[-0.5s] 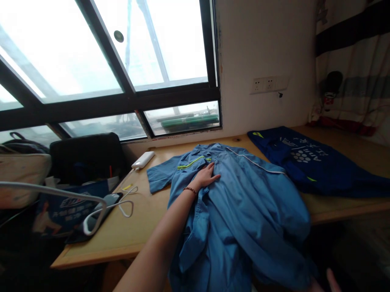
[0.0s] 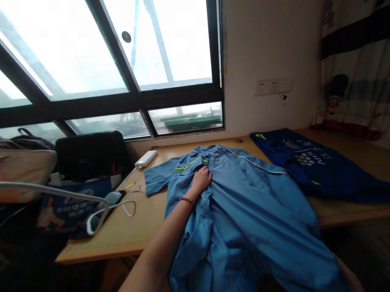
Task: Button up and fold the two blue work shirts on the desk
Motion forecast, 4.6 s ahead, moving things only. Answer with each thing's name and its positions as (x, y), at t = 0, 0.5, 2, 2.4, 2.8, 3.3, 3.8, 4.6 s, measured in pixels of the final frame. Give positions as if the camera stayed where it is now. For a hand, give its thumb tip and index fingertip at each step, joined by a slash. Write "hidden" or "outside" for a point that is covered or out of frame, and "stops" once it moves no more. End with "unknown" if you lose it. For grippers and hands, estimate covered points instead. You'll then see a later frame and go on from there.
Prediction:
light blue work shirt with yellow stripe: (235, 203) (220, 203) (211, 197) (219, 194) stops

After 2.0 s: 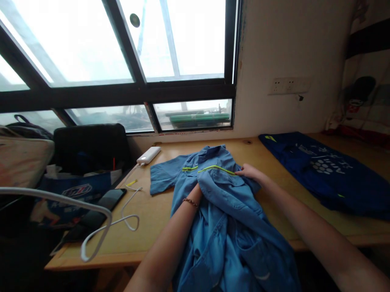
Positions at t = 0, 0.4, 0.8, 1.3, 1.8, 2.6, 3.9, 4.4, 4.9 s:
light blue work shirt with yellow stripe: (221, 203) (230, 201) stops
right hand: (236, 174)/(241, 175) (272, 143)/(277, 139) (218, 175)/(221, 168) (227, 177)/(228, 176) (242, 158)/(239, 156) (227, 180)/(226, 176) unknown

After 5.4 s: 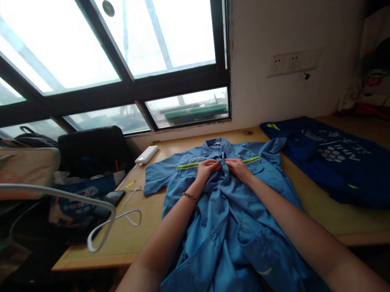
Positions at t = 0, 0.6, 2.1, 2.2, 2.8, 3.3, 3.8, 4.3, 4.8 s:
left hand: (219, 163)/(218, 163) (221, 163)/(220, 163) (216, 163)/(211, 161) (216, 163)/(211, 161) (213, 166)/(217, 158) (214, 160)/(219, 151) (218, 164)/(218, 164) (215, 162)/(214, 161) (219, 165)/(218, 164)
right hand: (225, 162)/(220, 162) (223, 166)/(220, 165) (222, 167)/(217, 161) (222, 166)/(219, 160) (224, 178)/(223, 169) (227, 168)/(225, 167) (228, 158)/(228, 159) (228, 159)/(224, 159) (226, 162)/(222, 162)

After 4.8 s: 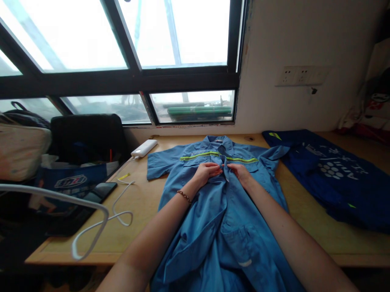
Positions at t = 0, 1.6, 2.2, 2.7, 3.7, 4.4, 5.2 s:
light blue work shirt with yellow stripe: (224, 197) (223, 196) (222, 196) (224, 191) (221, 188) stops
left hand: (220, 168)/(219, 167) (219, 170)/(215, 164) (221, 167)/(217, 163) (225, 170)/(225, 155) (221, 184)/(221, 184) (221, 174)/(219, 174) (222, 175)/(220, 175)
right hand: (228, 166)/(223, 165) (222, 170)/(220, 165) (221, 171)/(223, 168) (235, 167)/(237, 167) (228, 192)/(227, 188) (229, 175)/(226, 174) (227, 176)/(225, 175)

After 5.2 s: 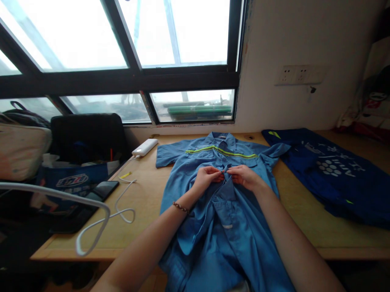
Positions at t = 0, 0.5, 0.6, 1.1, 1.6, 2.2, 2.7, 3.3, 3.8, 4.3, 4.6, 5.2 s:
light blue work shirt with yellow stripe: (222, 183) (222, 183) (222, 183) (221, 183) (221, 183) (221, 183) (221, 184) (222, 183) (224, 177) (226, 185) (226, 186) (227, 191)
left hand: (223, 173)/(221, 173) (222, 172)/(221, 172) (222, 172)/(221, 172) (222, 172)/(222, 173) (221, 173)/(217, 173) (219, 176)/(214, 167) (218, 175)/(212, 167) (214, 177)/(208, 167) (215, 168)/(214, 161) (210, 243)/(211, 208) (198, 240)/(209, 231) (227, 218)/(224, 221)
right hand: (227, 173)/(226, 172) (229, 172)/(225, 171) (229, 171)/(225, 171) (225, 174)/(223, 173) (222, 175)/(222, 173) (220, 176)/(220, 170) (219, 175)/(218, 168) (230, 172)/(236, 158) (235, 164)/(233, 158) (253, 220)/(250, 195) (292, 259)/(261, 255) (228, 210)/(231, 207)

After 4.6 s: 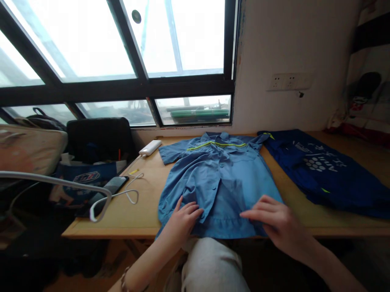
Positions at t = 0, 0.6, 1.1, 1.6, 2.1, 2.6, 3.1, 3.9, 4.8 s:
light blue work shirt with yellow stripe: (219, 177) (220, 180) (219, 169) stops
left hand: (196, 218)/(205, 212) (219, 201)/(217, 204) (219, 175)/(219, 175) (219, 181)/(216, 181) (221, 173)/(219, 173) (220, 173)/(219, 173) (221, 171)/(220, 174) (220, 171)/(218, 172) (221, 175)/(221, 171)
right hand: (263, 222)/(241, 220) (221, 196)/(224, 194) (220, 179)/(225, 181) unknown

